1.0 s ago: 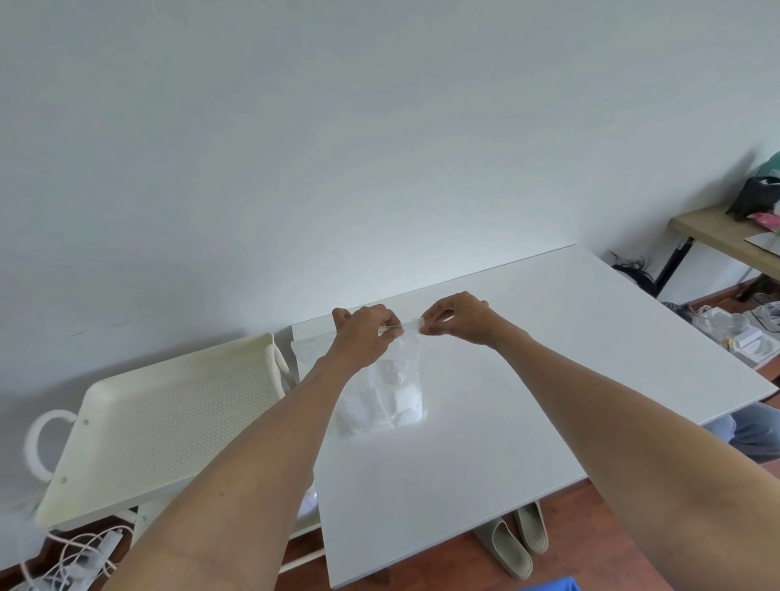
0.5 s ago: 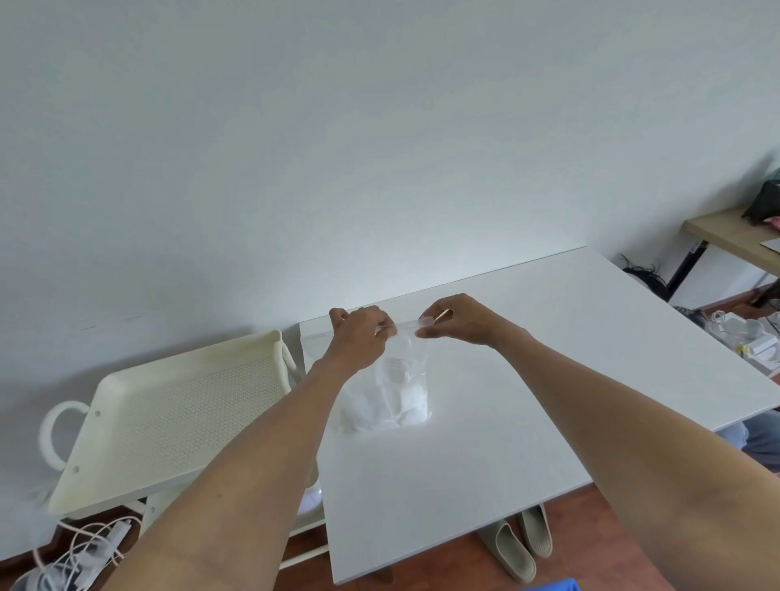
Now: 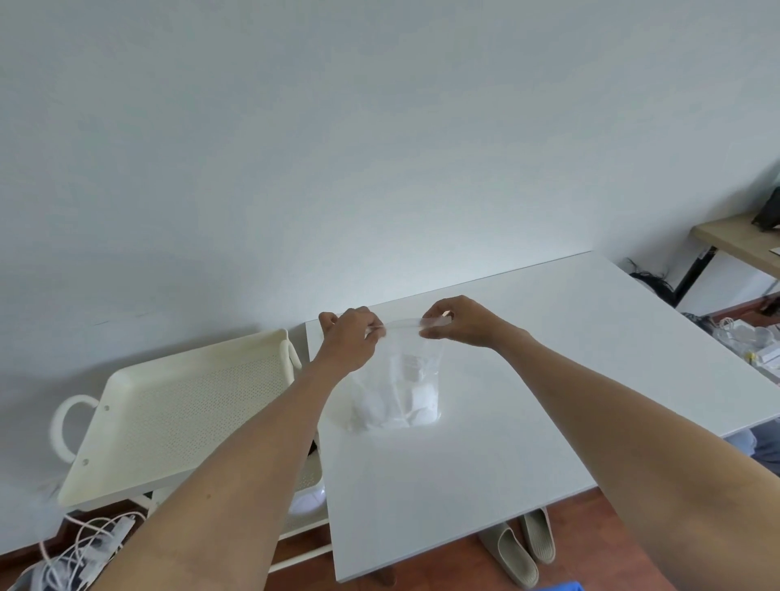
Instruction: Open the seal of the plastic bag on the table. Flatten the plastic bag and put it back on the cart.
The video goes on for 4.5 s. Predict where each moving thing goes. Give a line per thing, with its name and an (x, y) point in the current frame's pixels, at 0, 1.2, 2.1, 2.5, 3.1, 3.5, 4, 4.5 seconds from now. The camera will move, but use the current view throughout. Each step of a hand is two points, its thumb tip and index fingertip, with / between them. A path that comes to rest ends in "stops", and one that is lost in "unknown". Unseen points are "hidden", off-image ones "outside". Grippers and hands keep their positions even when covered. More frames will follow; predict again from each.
translucent plastic bag with white contents: (397, 374) (382, 373) (392, 414) (399, 436) (404, 450) (402, 452) (400, 444) (399, 436)
left hand: (378, 327)/(383, 335) (352, 354)/(320, 326) (365, 388)/(369, 415) (366, 416)/(344, 408) (387, 408)/(375, 384) (385, 412)/(374, 391) (382, 411)/(375, 390) (379, 404)/(356, 385)
right hand: (422, 332)/(424, 328) (421, 342)/(433, 311) (410, 389)/(419, 399) (423, 410)/(435, 395) (396, 411)/(391, 385) (396, 413)/(394, 389) (393, 407)/(387, 386) (405, 398)/(415, 373)

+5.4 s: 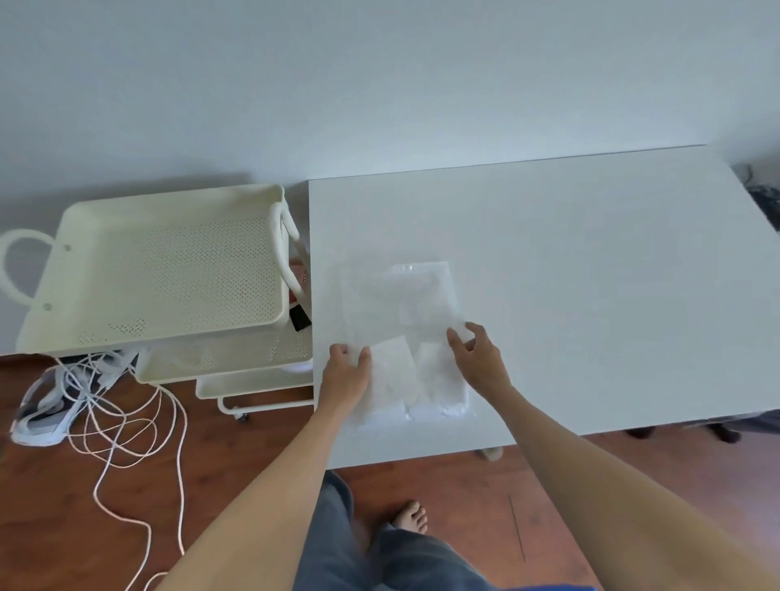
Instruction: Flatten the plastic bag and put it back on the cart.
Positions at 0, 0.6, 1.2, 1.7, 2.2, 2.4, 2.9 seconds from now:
translucent plastic bag with white contents: (403, 342) (389, 328) (250, 195) (160, 205) (194, 258) (201, 274) (194, 269)
left hand: (366, 349)/(351, 351) (347, 325)/(334, 320) (182, 199)/(175, 196) (96, 205)/(96, 207) (149, 265)/(147, 267) (156, 278)/(158, 282) (145, 268)/(139, 268)
right hand: (449, 333)/(466, 324) (417, 323)/(446, 295) (279, 191)/(325, 152) (176, 202)/(223, 175) (208, 262)/(248, 241) (213, 273)/(254, 258) (223, 264)/(258, 249)

